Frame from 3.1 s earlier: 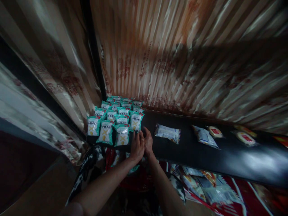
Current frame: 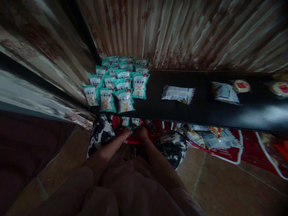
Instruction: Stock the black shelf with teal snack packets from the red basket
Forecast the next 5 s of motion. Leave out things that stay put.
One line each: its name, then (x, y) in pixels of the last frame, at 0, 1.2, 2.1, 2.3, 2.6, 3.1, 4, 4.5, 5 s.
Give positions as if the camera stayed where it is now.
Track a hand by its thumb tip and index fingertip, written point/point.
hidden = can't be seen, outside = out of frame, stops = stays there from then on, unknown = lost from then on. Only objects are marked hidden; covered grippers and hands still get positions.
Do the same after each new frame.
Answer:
right hand: (137, 129)/(135, 129) (144, 124)/(143, 122) (136, 129)/(136, 127) (136, 128)/(136, 126) (137, 127)/(137, 125) (138, 127)/(137, 125) (139, 131)/(135, 126) (132, 132)/(134, 125) (130, 141)/(132, 126)

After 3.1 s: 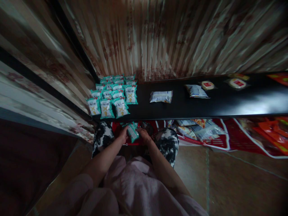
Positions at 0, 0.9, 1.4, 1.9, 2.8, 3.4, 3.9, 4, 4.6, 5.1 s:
teal snack packet: (133, 132) (132, 135) (131, 132) (130, 134) (130, 131) (137, 134) (139, 132) (139, 131) (139, 130) (143, 126)
right hand: (135, 129)/(135, 128) (137, 132)/(133, 128) (130, 133)/(131, 128) (129, 142)/(130, 129) (135, 136)/(131, 129) (138, 137)/(135, 129) (142, 135)/(139, 129) (143, 134)/(140, 128) (143, 130)/(141, 126) (147, 127)/(144, 124)

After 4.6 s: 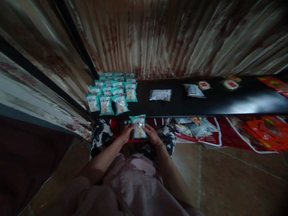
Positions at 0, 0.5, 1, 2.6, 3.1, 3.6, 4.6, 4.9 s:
teal snack packet: (139, 127) (143, 123) (144, 121) (145, 125) (140, 120) (138, 117) (138, 113) (138, 113)
left hand: (136, 125)/(136, 123) (141, 128)/(140, 123) (140, 126)/(139, 122) (143, 127)/(142, 124) (137, 121)/(136, 120) (134, 119)/(133, 119) (133, 119)/(134, 114) (132, 120)/(133, 115)
right hand: (143, 127)/(140, 123) (146, 124)/(143, 121) (148, 124)/(145, 120) unknown

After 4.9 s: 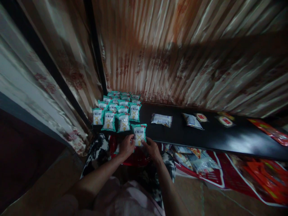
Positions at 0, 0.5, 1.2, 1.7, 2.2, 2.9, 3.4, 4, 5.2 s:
teal snack packet: (139, 134) (140, 132) (138, 129) (139, 125) (139, 123) (140, 119) (139, 118) (136, 119) (135, 119)
left hand: (133, 140)/(134, 136) (134, 140)/(136, 135) (133, 135)/(134, 130) (133, 132)/(134, 127) (134, 129)/(135, 124) unknown
right hand: (142, 140)/(142, 138) (144, 139)/(143, 135) (143, 134)/(142, 131) (143, 131)/(142, 128) (143, 128)/(142, 127) (144, 125)/(143, 123) (141, 123)/(141, 121) (139, 124)/(139, 122) (137, 119)/(139, 116)

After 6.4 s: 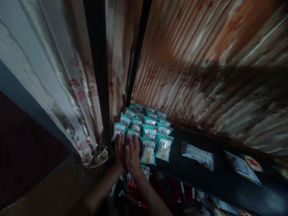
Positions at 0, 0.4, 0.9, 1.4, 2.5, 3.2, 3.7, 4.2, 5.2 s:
left hand: (129, 147)/(127, 137) (129, 148)/(130, 139) (130, 149)/(130, 140) (127, 149)/(128, 140) (128, 145)/(131, 137) (130, 146)/(130, 137) (131, 146)/(131, 138) (130, 145)/(131, 137) (144, 159)/(150, 152)
right hand: (128, 147)/(130, 137) (129, 145)/(130, 137) (131, 144)/(133, 137) (131, 144)/(132, 137) (131, 142)/(135, 133) (131, 159)/(135, 147) (144, 162)/(147, 152) (145, 158)/(146, 148) (150, 161)/(153, 149)

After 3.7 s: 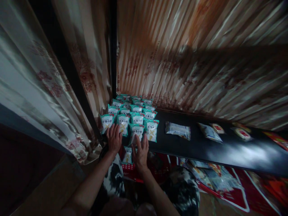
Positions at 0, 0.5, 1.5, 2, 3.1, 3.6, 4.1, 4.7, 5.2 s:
teal snack packet: (151, 130) (151, 130) (151, 130) (151, 130) (150, 128) (154, 123) stops
left hand: (121, 134)/(120, 126) (120, 133)/(120, 126) (134, 143)/(138, 135) (134, 141)/(138, 134) (135, 142)/(138, 134) (127, 134)/(128, 126) (113, 119)/(115, 114) (107, 116)/(107, 112) (107, 116)/(108, 112)
right hand: (135, 145)/(136, 136) (135, 142)/(134, 133) (139, 143)/(141, 132) (151, 135)/(157, 129) (150, 134)/(156, 127) (141, 125)/(143, 115) (118, 106)/(117, 101) (112, 104)/(111, 99) (114, 99)/(113, 97)

